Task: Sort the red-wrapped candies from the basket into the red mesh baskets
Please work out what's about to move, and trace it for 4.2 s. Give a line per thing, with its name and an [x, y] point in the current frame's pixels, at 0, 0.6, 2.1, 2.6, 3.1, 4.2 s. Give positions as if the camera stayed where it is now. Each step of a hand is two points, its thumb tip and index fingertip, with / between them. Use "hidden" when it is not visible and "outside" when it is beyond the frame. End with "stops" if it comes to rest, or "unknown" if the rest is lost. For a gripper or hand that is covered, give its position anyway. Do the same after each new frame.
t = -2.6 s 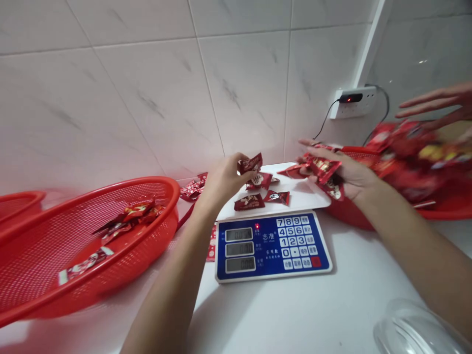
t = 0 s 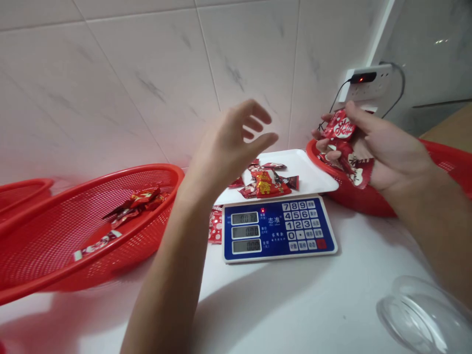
handful of red-wrapped candies: [344, 148] [337, 135] hidden hidden hidden hidden
dark maroon candy packet: [360, 172] [324, 119] hidden hidden hidden hidden
left hand: [276, 142]/[274, 131] [306, 131]/[310, 126] [265, 148]/[257, 140] [273, 95]/[277, 89] [283, 109]/[282, 106] [272, 190]/[263, 158]
right hand: [334, 104]/[328, 119] [349, 96]/[337, 110] unknown

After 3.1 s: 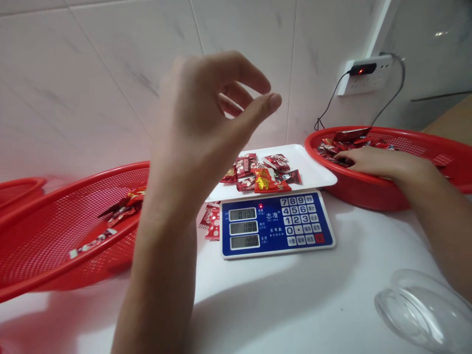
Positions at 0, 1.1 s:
red and gold candy packet: [265, 181] [270, 172]
left hand: [279, 97]/[278, 94] [270, 185]/[261, 153]
right hand: [339, 165]/[333, 165] [263, 201]/[257, 151]

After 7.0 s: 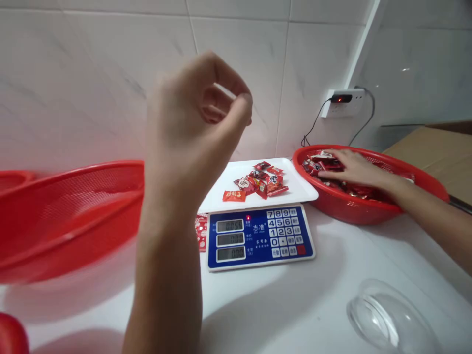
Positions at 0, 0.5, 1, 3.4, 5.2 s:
left hand: [241, 107]/[259, 102] [247, 115]/[258, 115] [248, 118]/[256, 121] [271, 148]/[258, 155] [301, 139]/[280, 152]
right hand: [318, 171]/[320, 153] [335, 183]/[330, 175] [277, 157]/[275, 149] [327, 176]/[330, 176] [358, 140]/[356, 133]

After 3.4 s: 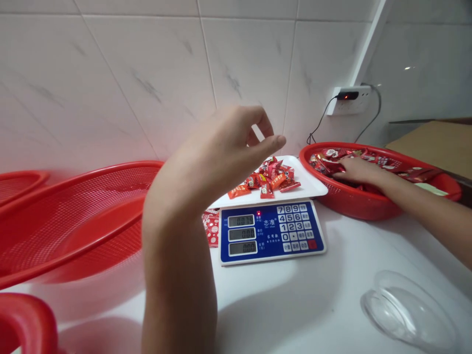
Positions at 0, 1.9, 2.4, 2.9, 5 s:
bunch of red and orange candies: [267, 178] [267, 178] [267, 178] [267, 178] [276, 183]
left hand: [287, 139]/[273, 147] [319, 128]/[296, 143] [317, 125]/[295, 139] [313, 124]/[292, 142] [295, 186]/[295, 171]
right hand: [334, 173]/[337, 172] [368, 135]/[364, 128] [354, 160]/[351, 153] [330, 153]/[324, 137] [288, 179]/[289, 149]

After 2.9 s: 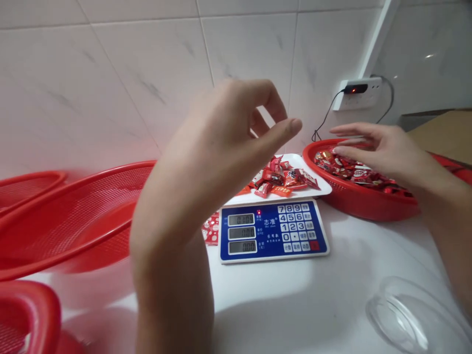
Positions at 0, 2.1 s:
left hand: [304, 118]/[285, 138] [296, 185]/[297, 169]
right hand: [332, 149]/[326, 132] [288, 177]/[289, 146]

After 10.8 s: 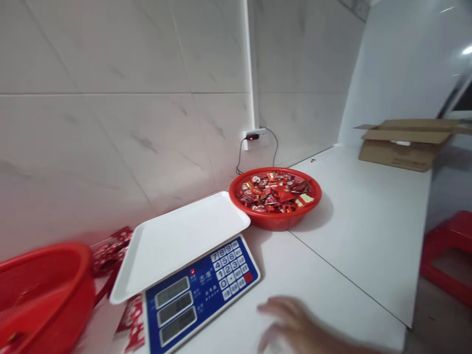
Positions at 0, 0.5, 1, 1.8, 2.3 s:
handful of red and orange candies: hidden hidden [267, 187] [202, 219] [202, 219]
dark red wrapped candy: hidden hidden hidden [140, 280] [162, 250]
right hand: outside/[265, 324] [266, 249]/[252, 236] [278, 193]/[269, 182] [220, 198]/[220, 178] [256, 204]/[253, 190]

